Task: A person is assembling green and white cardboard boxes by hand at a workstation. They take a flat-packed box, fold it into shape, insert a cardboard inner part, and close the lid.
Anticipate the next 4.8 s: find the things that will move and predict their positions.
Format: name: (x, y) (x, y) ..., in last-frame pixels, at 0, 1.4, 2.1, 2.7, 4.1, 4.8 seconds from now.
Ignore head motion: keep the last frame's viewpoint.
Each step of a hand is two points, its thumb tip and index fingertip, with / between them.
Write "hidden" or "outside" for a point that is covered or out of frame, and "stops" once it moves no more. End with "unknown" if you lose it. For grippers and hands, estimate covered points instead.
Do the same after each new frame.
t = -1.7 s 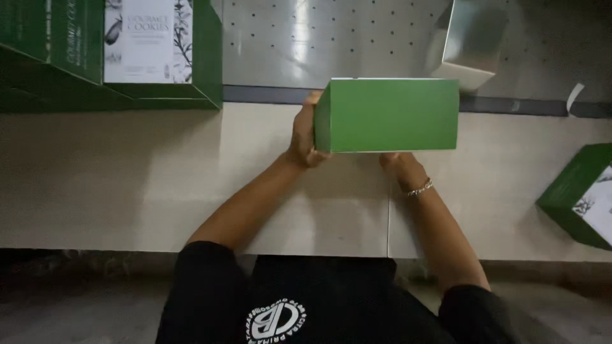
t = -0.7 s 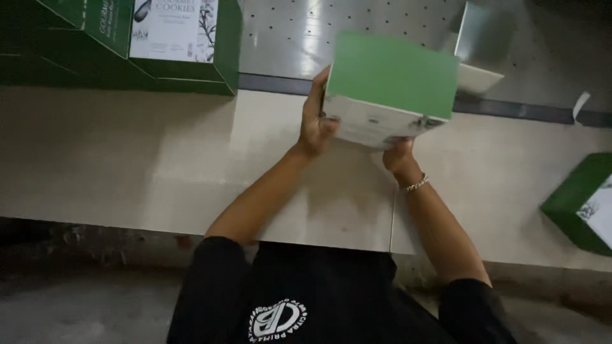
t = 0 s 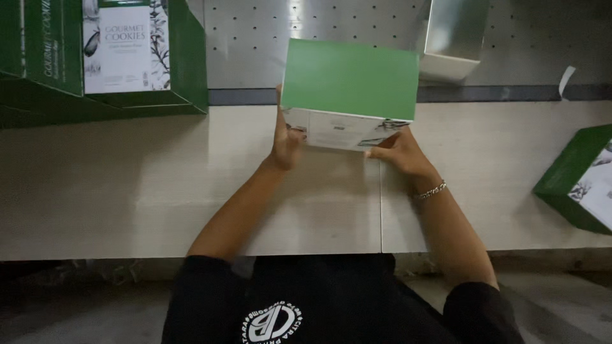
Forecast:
green and white cookie box: (349, 94) (384, 92) (369, 97) (350, 115) (353, 127) (354, 142)
left hand: (296, 145)/(289, 91) (340, 158)/(313, 86) (312, 144)/(310, 78) (314, 103)/(345, 70) (346, 168)/(315, 97) (424, 102)/(405, 90)
right hand: (362, 161)/(364, 128) (388, 128)/(385, 108) (374, 152)/(389, 128) (386, 178)/(396, 121) (351, 170)/(335, 151) (443, 81)/(465, 33)

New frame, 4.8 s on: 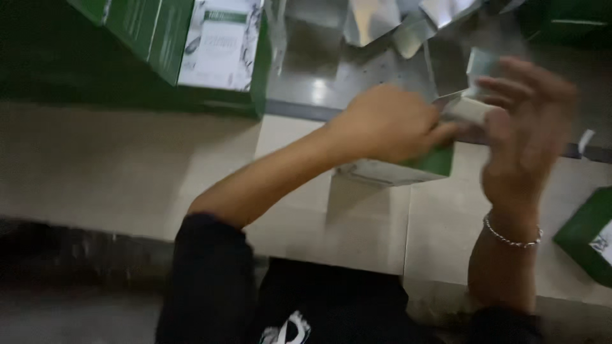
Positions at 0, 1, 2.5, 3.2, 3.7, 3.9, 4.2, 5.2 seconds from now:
green and white cookie box: (402, 161) (394, 145) (396, 142) (393, 149) (404, 133) (462, 83) (452, 47) (228, 60)
left hand: (474, 130)/(449, 125) (332, 100)/(357, 79) (365, 188)/(362, 142) (356, 185)/(355, 146) (367, 186)/(365, 122) (375, 162)/(373, 80) (328, 198)/(280, 62) (270, 106)/(201, 86)
right hand: (489, 117)/(514, 81) (442, 129)/(402, 100) (375, 175)/(374, 165) (381, 186)/(386, 160) (390, 189)/(403, 157) (417, 167)/(447, 132) (501, 110)/(515, 119) (412, 163)/(398, 109)

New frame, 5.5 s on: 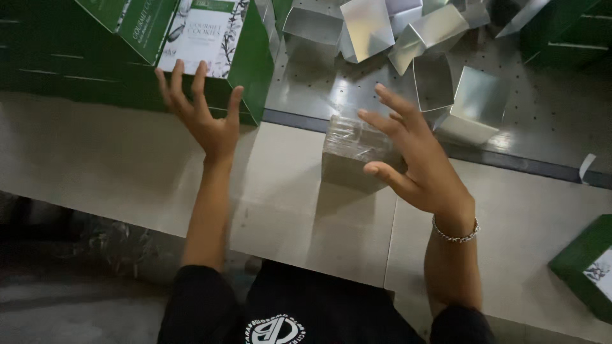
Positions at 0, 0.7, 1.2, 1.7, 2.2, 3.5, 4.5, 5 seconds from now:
folded silver cardboard insert: (475, 105) (475, 105) (475, 105) (475, 105) (475, 105) (475, 105) (526, 73) (485, 213)
tape-wrapped brown cardboard block: (356, 151) (356, 151) (356, 151) (366, 160) (369, 154) (361, 151) (352, 131) (361, 129)
left hand: (241, 91)/(205, 70) (227, 89)/(208, 69) (334, 184)/(311, 115) (345, 189)/(348, 156) (364, 189)/(355, 154) (347, 177)/(343, 158) (359, 172)/(338, 144) (427, 235)/(442, 134)
right hand: (365, 171)/(362, 120) (363, 177)/(362, 125) (370, 183)/(370, 126) (369, 185)/(371, 138) (366, 185)/(370, 138) (373, 181)/(378, 138) (522, 103)/(531, 107) (444, 219)/(448, 189)

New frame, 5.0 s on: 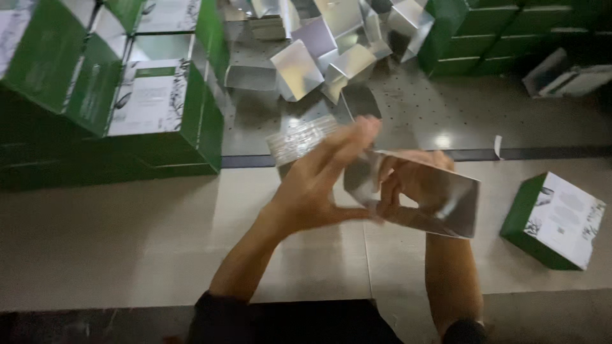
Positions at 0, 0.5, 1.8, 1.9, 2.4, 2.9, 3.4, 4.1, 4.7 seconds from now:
green and white cookie box: (555, 222) (555, 222) (555, 222) (555, 222) (555, 222) (555, 222) (469, 217) (418, 228) (417, 221)
folded silver cardboard insert: (416, 193) (381, 147) (296, 103) (302, 114) (314, 187) (312, 201) (313, 190) stops
tape-wrapped brown cardboard block: (298, 143) (298, 143) (298, 143) (298, 143) (298, 143) (309, 164) (302, 162) stops
left hand: (380, 226)/(359, 135) (342, 165)/(324, 111) (278, 120)/(241, 76) (286, 132)/(245, 90) (309, 204)/(286, 162) (310, 227)/(283, 198) (342, 262)/(334, 228) (406, 260)/(423, 234) (407, 249)/(425, 223)
right hand: (388, 207)/(384, 181) (399, 201)/(419, 114) (329, 132)/(341, 78) (332, 141)/(342, 96) (331, 199)/(339, 182) (390, 221)/(396, 197) (442, 252)/(484, 231) (408, 267)/(412, 268) (406, 262)/(414, 258)

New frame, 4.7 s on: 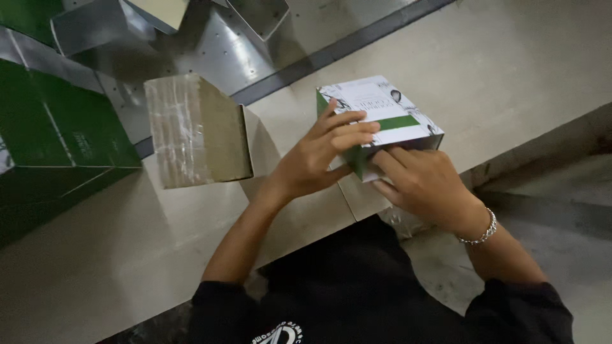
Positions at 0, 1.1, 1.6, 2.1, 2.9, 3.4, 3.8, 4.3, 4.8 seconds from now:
green and white cookie box: (379, 124) (375, 116) (373, 118) (383, 129) (387, 221) (399, 87) (362, 80) (363, 84) (362, 78)
left hand: (369, 173)/(375, 143) (358, 162)/(366, 130) (356, 167)/(357, 125) (352, 174)/(346, 116) (366, 172)/(388, 157) (317, 88)/(389, 88) (289, 85)/(356, 77) (290, 82)/(355, 73) (303, 71)/(360, 70)
right hand: (375, 182)/(382, 175) (375, 174)/(376, 165) (380, 183)/(383, 169) (409, 169)/(410, 160) (449, 255)/(455, 205) (383, 176)/(389, 183) (356, 162)/(378, 165) (361, 151)/(369, 163) (352, 152)/(364, 166)

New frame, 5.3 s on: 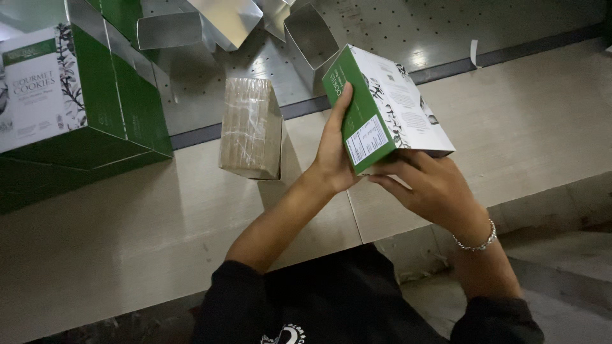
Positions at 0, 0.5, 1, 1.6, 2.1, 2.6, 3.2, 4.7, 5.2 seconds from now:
green and white cookie box: (385, 108) (371, 114) (360, 110) (369, 114) (366, 118) (369, 122) (364, 118) (384, 105) (426, 174)
small white paper strip: hidden hidden (394, 157) hidden hidden hidden hidden (492, 275) hidden
left hand: (349, 91)/(393, 104) (332, 100)/(374, 114) (312, 91)/(365, 110) (318, 92)/(373, 112) (317, 101)/(372, 117) (319, 99)/(376, 114) (311, 97)/(369, 111) (310, 94)/(361, 92) (391, 175)/(407, 143)
right hand: (372, 179)/(380, 170) (388, 169)/(381, 171) (388, 163)/(394, 159) (388, 160)/(374, 167) (374, 172)/(378, 172) (367, 186)/(371, 175) (363, 175)/(366, 170) (514, 277)/(514, 255) (464, 189)/(452, 169)

